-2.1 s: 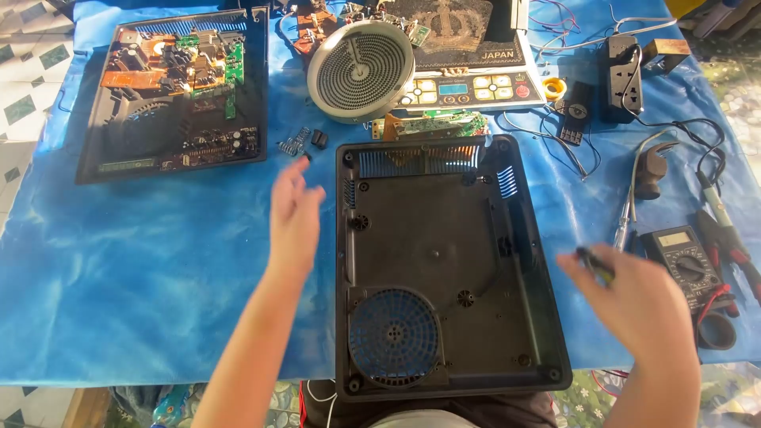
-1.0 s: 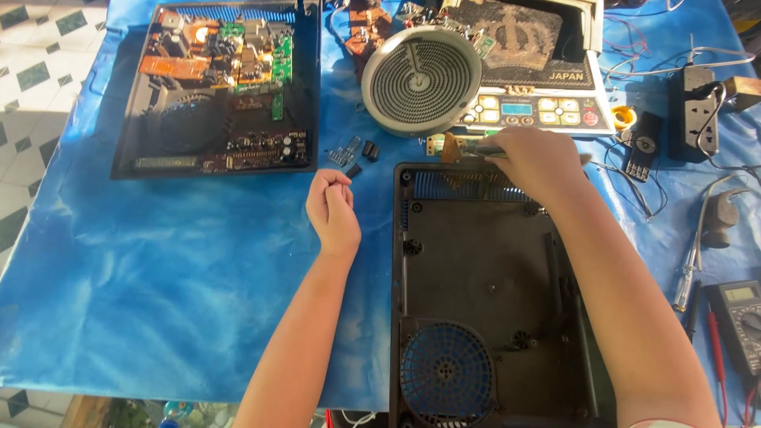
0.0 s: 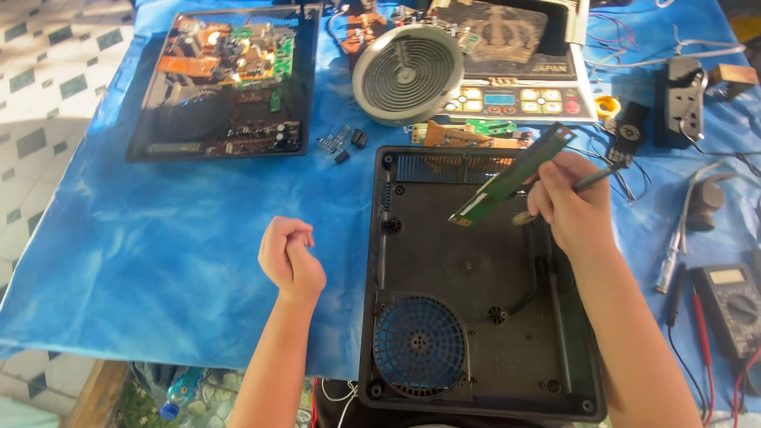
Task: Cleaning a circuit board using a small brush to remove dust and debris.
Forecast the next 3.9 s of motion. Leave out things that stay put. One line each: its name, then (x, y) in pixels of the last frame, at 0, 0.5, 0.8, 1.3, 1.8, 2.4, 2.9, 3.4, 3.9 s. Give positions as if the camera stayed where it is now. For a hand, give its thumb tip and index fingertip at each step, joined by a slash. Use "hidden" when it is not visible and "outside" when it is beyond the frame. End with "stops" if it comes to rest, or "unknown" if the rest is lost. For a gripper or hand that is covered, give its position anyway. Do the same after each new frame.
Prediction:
narrow green circuit board: (511, 176) (500, 187) (493, 179) (471, 167) (464, 163) (441, 151) (433, 150) stops
small dark-handled paintbrush: (568, 191) (559, 201) (557, 192) (559, 179) (555, 167) (517, 142) (498, 145) (517, 134) (506, 145)
left hand: (293, 230)/(313, 235) (489, 170)/(490, 151) (472, 173)/(492, 174) (451, 160)/(473, 149) (451, 159)/(467, 141) (431, 138)/(445, 127) (423, 139)/(438, 125) stops
right hand: (548, 164)/(537, 159) (525, 178)/(516, 184) (531, 175)/(536, 152) (558, 184)/(576, 183) (583, 177)/(589, 165) (527, 153)/(532, 148) (510, 155)/(506, 148) (548, 128)/(544, 123) (518, 155)/(516, 150)

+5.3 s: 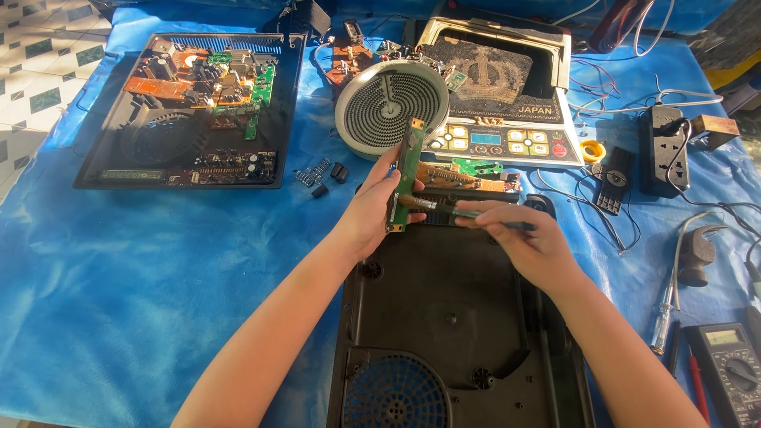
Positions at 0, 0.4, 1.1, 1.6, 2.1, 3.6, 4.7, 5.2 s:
small dark-handled paintbrush: (466, 214) (453, 239) (417, 289) (426, 276) (434, 270) (437, 261) (456, 221) (460, 221)
left hand: (394, 167)/(406, 143) (395, 171)/(403, 147) (393, 165)/(405, 142) (388, 165)/(397, 145) (381, 162)/(390, 143) (376, 164)/(385, 142) (394, 167)/(411, 143) (401, 173)/(422, 151)
right hand: (489, 226)/(474, 222) (480, 245)/(461, 244) (443, 309)/(423, 316) (447, 297)/(426, 298) (450, 289)/(430, 291) (458, 283)/(437, 287) (468, 243)/(457, 239) (476, 239)/(464, 231)

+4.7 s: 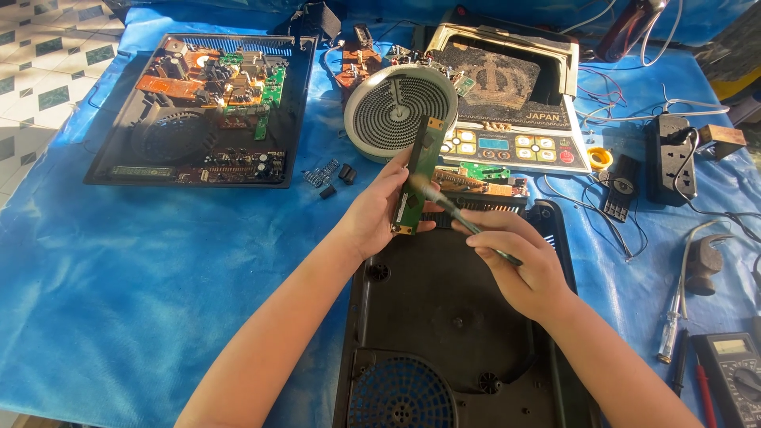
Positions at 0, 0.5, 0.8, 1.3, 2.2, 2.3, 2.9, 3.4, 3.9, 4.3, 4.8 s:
narrow green circuit board: (420, 176) (426, 183) (427, 187) (428, 185) (493, 222) (490, 224) (485, 224) (459, 201) (427, 217) stops
small dark-handled paintbrush: (466, 224) (471, 223) (463, 215) (477, 223) (502, 235) (503, 242) (502, 237) (526, 197) (463, 221) (493, 221) (523, 211)
left hand: (404, 169)/(421, 146) (411, 176)/(432, 155) (414, 179)/(434, 158) (414, 177)/(437, 157) (479, 227)/(491, 236) (474, 226)/(488, 239) (456, 215)/(473, 237) (459, 216)/(465, 199) (403, 180)/(427, 155) (410, 182)/(441, 160) (405, 180)/(439, 158)
right hand: (479, 245)/(467, 242) (487, 242)/(474, 233) (464, 257)/(450, 247) (476, 255)/(459, 245) (486, 242)/(491, 238) (481, 243)/(489, 239) (488, 235)/(489, 234) (534, 225)/(536, 196) (468, 260)/(452, 245) (516, 251)/(487, 241) (569, 219)/(528, 220)

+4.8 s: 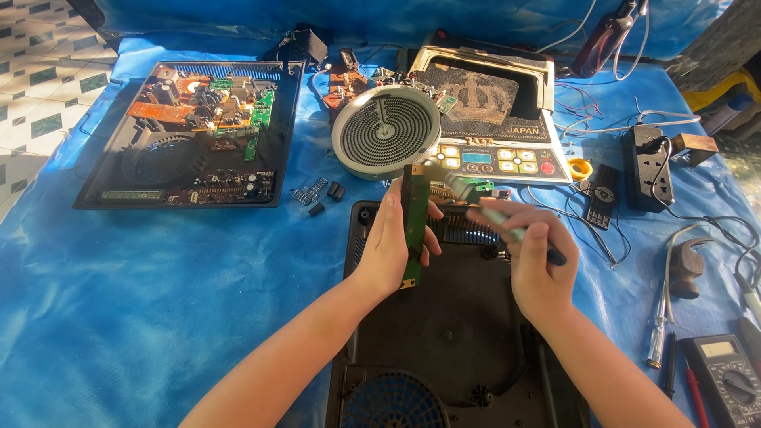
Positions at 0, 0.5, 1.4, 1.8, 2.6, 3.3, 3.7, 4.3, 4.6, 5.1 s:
narrow green circuit board: (414, 226) (413, 229) (409, 226) (405, 227) (398, 222) (405, 226) (416, 236) (415, 234) (408, 230) (413, 234)
small dark-handled paintbrush: (502, 222) (484, 233) (468, 280) (463, 260) (481, 273) (492, 282) (470, 253) (480, 264) (456, 313) (460, 265)
left hand: (388, 196)/(421, 174) (394, 204)/(423, 191) (388, 177)/(437, 211) (385, 183)/(424, 170) (370, 171)/(414, 197) (389, 186)/(420, 165) (408, 189)/(448, 183) (406, 188)/(446, 182) (393, 184)/(431, 174) (401, 186)/(441, 180)
right hand: (544, 228)/(507, 231) (549, 246)/(498, 248) (492, 311)/(462, 291) (481, 316)/(464, 301) (489, 267)/(473, 279) (512, 277)/(499, 296) (497, 296)/(465, 284) (498, 294)/(474, 285) (475, 341)/(456, 344) (467, 302)/(450, 302)

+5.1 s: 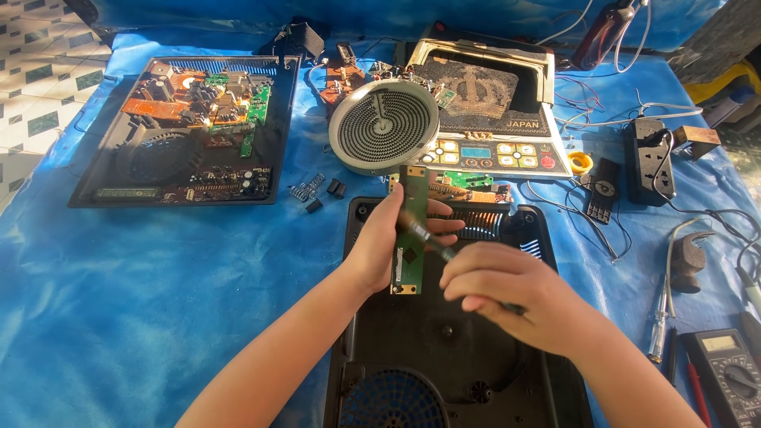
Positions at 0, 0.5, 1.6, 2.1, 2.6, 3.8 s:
narrow green circuit board: (410, 231) (414, 231) (412, 252) (408, 249) (413, 249) (402, 238)
small dark-handled paintbrush: (458, 262) (482, 254) (470, 236) (480, 278) (484, 236) (472, 285)
left hand: (398, 182)/(438, 175) (404, 186)/(443, 182) (405, 185)/(451, 186) (397, 182)/(435, 179) (403, 186)/(444, 177) (375, 179)/(412, 161)
right hand: (465, 300)/(448, 299) (496, 272)/(477, 278) (483, 283)/(463, 283) (487, 290)/(466, 304) (506, 264)/(473, 270) (478, 299)/(462, 307)

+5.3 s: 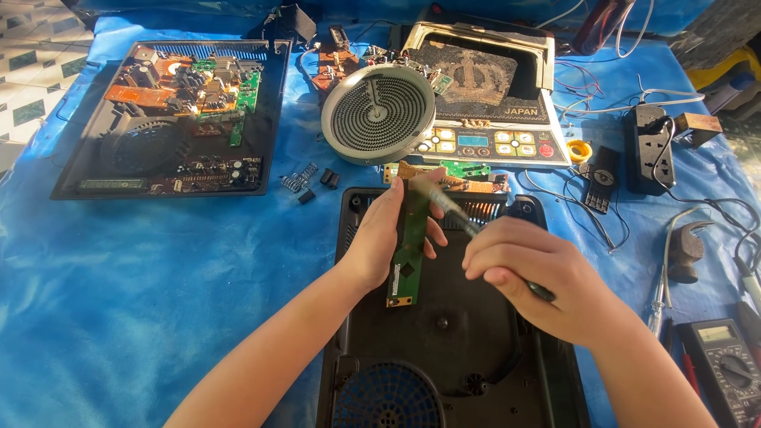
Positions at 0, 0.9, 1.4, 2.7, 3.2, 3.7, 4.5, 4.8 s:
small dark-handled paintbrush: (480, 238) (483, 269) (481, 251) (466, 298) (459, 263) (460, 297) (492, 254) (486, 251)
left hand: (398, 177)/(444, 171) (398, 188)/(442, 170) (402, 180)/(443, 171) (378, 174)/(431, 168) (374, 175)/(434, 170) (372, 173)/(441, 171) (374, 177)/(441, 189) (372, 178)/(439, 190)
right hand: (493, 271)/(473, 279) (498, 286)/(475, 298) (499, 284)/(473, 290) (470, 331)/(454, 341) (468, 302)/(455, 307) (459, 326)/(448, 328) (519, 251)/(505, 276) (511, 247)/(498, 268)

